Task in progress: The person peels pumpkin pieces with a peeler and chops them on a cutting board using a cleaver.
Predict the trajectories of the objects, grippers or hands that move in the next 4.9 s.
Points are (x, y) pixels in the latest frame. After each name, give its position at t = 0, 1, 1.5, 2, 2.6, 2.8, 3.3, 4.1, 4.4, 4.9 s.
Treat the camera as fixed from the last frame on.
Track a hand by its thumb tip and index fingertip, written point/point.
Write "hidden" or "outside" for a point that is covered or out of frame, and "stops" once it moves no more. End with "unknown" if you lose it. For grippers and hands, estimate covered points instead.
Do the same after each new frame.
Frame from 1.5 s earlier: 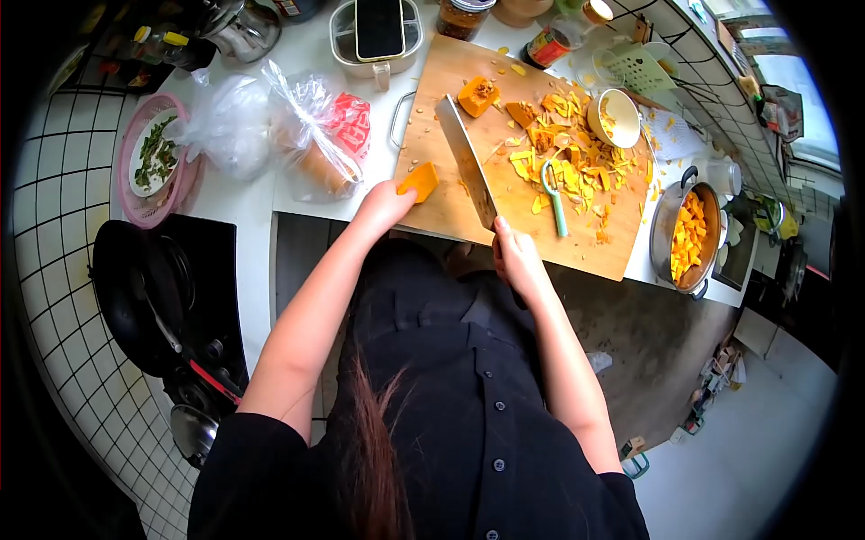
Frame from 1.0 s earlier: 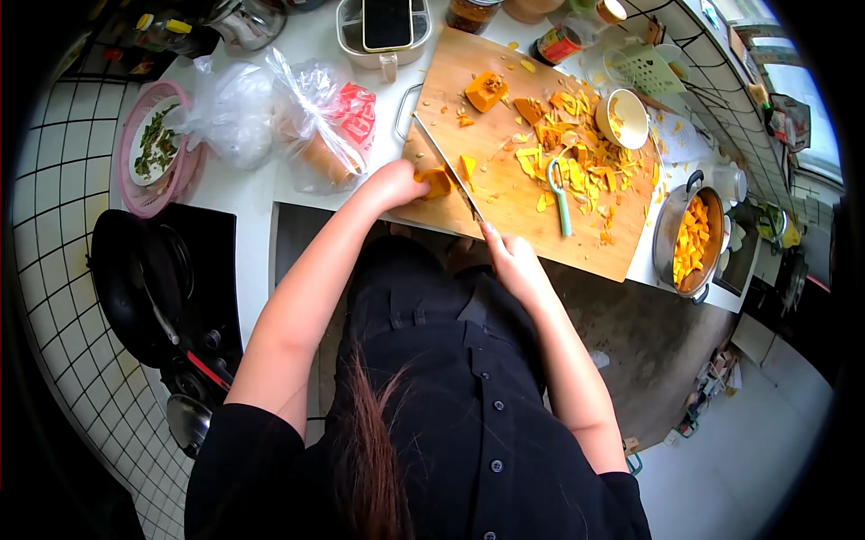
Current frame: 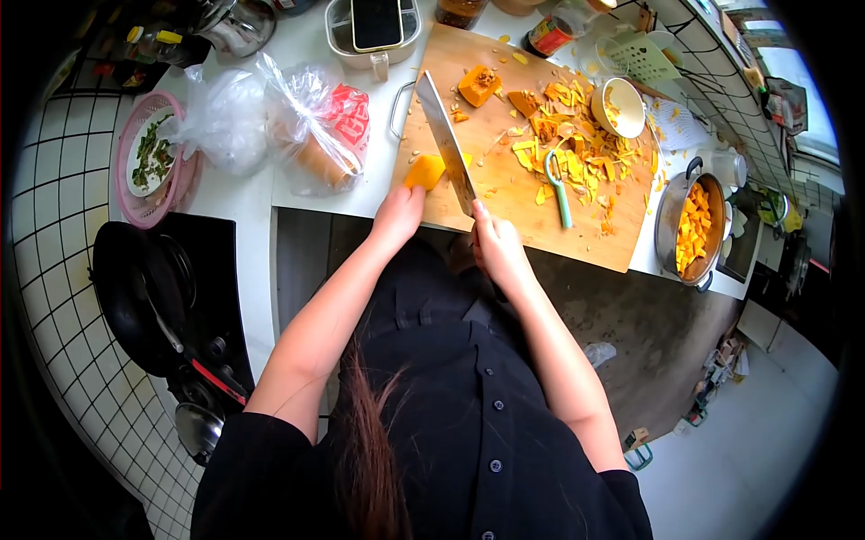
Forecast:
steel cleaver with dark wooden handle: (447, 146) (448, 134) (466, 146) (457, 154) (445, 144) (463, 144) (439, 147) (436, 149) (474, 143) (602, 217)
peeled pumpkin wedge: (424, 173) (437, 170) (431, 165) (438, 164) (449, 195) (425, 172) (435, 179) (434, 178) (428, 176) hidden
left hand: (419, 185)/(414, 198) (433, 179)/(429, 188) (422, 166)/(412, 176) (433, 159)/(421, 169) (444, 191)/(431, 203) (418, 172)/(413, 192) (428, 185)/(418, 192) (434, 190)/(425, 162) (434, 192)/(427, 157) (432, 177)/(424, 159)
right hand: (474, 205)/(475, 247) (468, 189)/(470, 234) (494, 199)/(492, 242) (484, 206)/(492, 247) (472, 193)/(478, 236) (488, 196)/(489, 240) (468, 202)/(474, 241) (462, 202)/(468, 228) (507, 219)/(509, 247) (604, 278)/(611, 294)

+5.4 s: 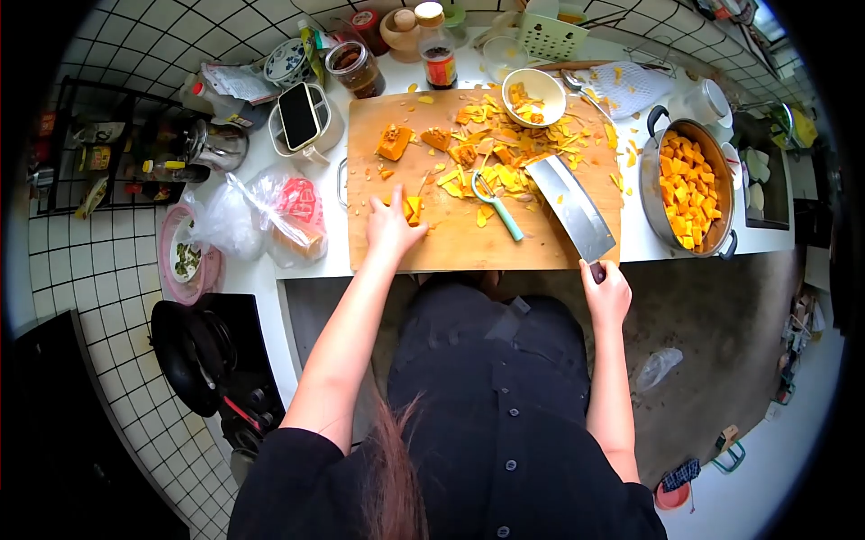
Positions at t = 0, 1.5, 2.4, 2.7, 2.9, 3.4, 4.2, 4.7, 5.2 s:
steel cleaver with dark wooden handle: (572, 209) (564, 187) (564, 187) (564, 187) (564, 187) (564, 187) (564, 187) (567, 189) (572, 187)
handful of chopped pumpkin chunks: (409, 209) (356, 304) (352, 302) (393, 276) (444, 252) (632, 215) hidden hidden hidden
small pumpkin chunk: hidden (403, 231) (404, 225) (468, 222) (604, 185) (711, 249) hidden hidden hidden
left hand: (424, 226)/(396, 186) (348, 287)/(361, 284) (332, 284)/(355, 284) (370, 254)/(399, 261) (424, 222)/(452, 234) (632, 186)/(638, 207) (551, 192)/(554, 199) (417, 218)/(418, 217) (402, 156)/(373, 142)
right hand: (585, 263)/(599, 272) (414, 211)/(415, 195) (417, 247)/(414, 240) (458, 230)/(455, 228) (594, 183)/(589, 178) (698, 257)/(703, 252) (623, 275)/(623, 266) (572, 264)/(587, 249) (581, 253)/(596, 245)

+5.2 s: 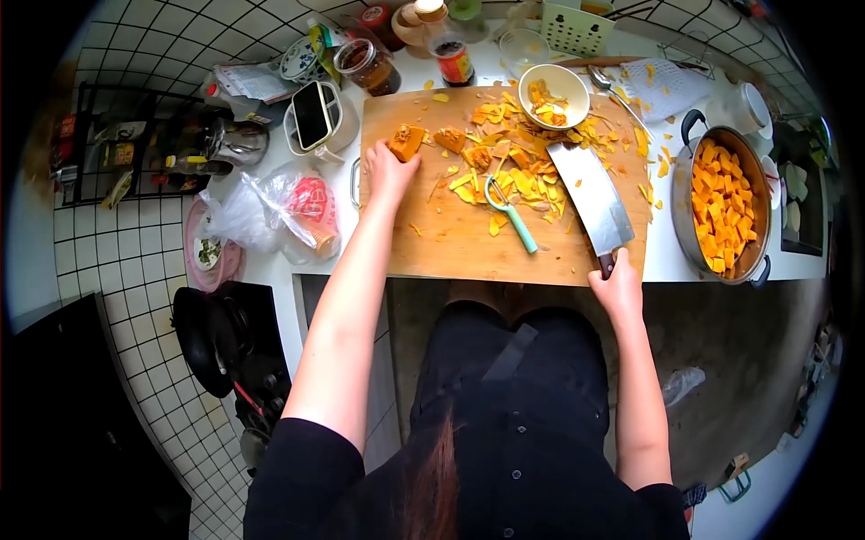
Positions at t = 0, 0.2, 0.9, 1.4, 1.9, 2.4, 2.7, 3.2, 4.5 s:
steel cleaver with dark wooden handle: (593, 198) (598, 197) (474, 215) (414, 226) (400, 223) (402, 221) (410, 224) (409, 211) (391, 219)
thick pumpkin block with skin: (406, 142) (407, 137) (405, 243) stops
left hand: (414, 158)/(385, 142) (418, 150)/(390, 135) (418, 256)/(399, 241) (406, 242)/(394, 244) (407, 241)/(394, 244) (409, 242)/(396, 246) (409, 241)/(396, 243) (398, 250)/(393, 248) (404, 247)/(395, 244)
right hand: (598, 272)/(616, 264) (610, 269)/(621, 264) (516, 294)/(524, 292) (455, 263)/(467, 292) (439, 256)/(456, 285) (441, 257)/(457, 286) (448, 261)/(464, 290) (449, 253)/(463, 286) (427, 257)/(446, 286)

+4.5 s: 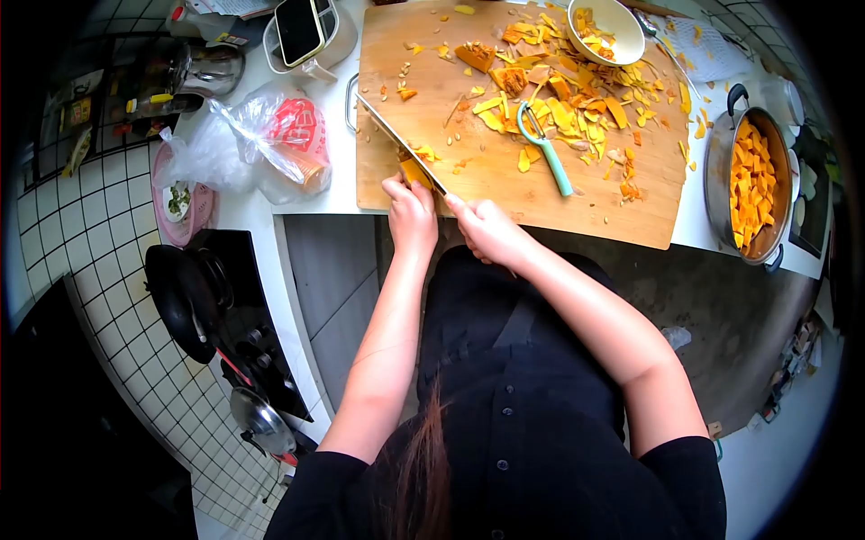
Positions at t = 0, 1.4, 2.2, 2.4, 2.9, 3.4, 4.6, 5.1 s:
steel cleaver with dark wooden handle: (403, 146) (406, 167) (517, 87) (525, 96) (526, 104) (669, 130) (652, 132) (652, 132)
mint green vegetable peeler: (547, 148) (547, 148) (547, 148) (547, 148) (547, 148) (547, 148) (507, 172) (437, 202)
thick pumpkin block with skin: (414, 173) (361, 235) (402, 127) (403, 133) (408, 149) (417, 150) (420, 156) (414, 168)
small heap of pumpkin pulp scraps: (426, 153) (426, 153) (478, 80) (477, 80) (477, 80) (477, 80) hidden hidden
left hand: (415, 180)/(403, 176) (360, 237)/(355, 222) (405, 136)/(387, 124) (401, 145)/(390, 126) (408, 160)/(394, 139) (400, 158)/(403, 131) (409, 139)/(403, 140) (409, 151)/(403, 152)
right hand: (449, 194)/(470, 230) (464, 197)/(494, 224) (562, 166)/(569, 204) (569, 177)/(575, 215) (575, 201)/(594, 219) (661, 211)/(668, 217) (504, 196)/(514, 194) (433, 216)/(446, 227)

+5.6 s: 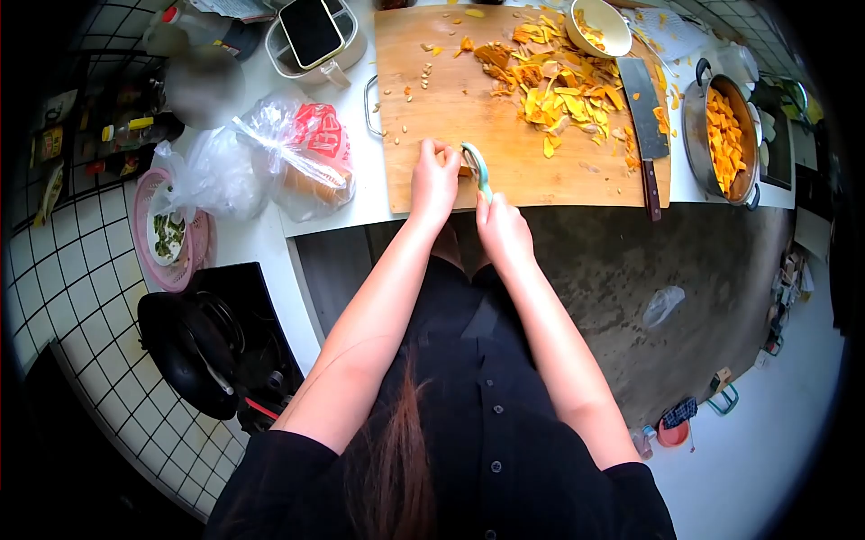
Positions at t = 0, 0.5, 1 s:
mint green vegetable peeler: (485, 189) (520, 180) (480, 176)
left hand: (452, 151)/(445, 152) (448, 154)/(439, 150) (458, 175)/(439, 153)
right hand: (480, 194)/(493, 210) (514, 186)/(521, 200) (479, 186)/(481, 201)

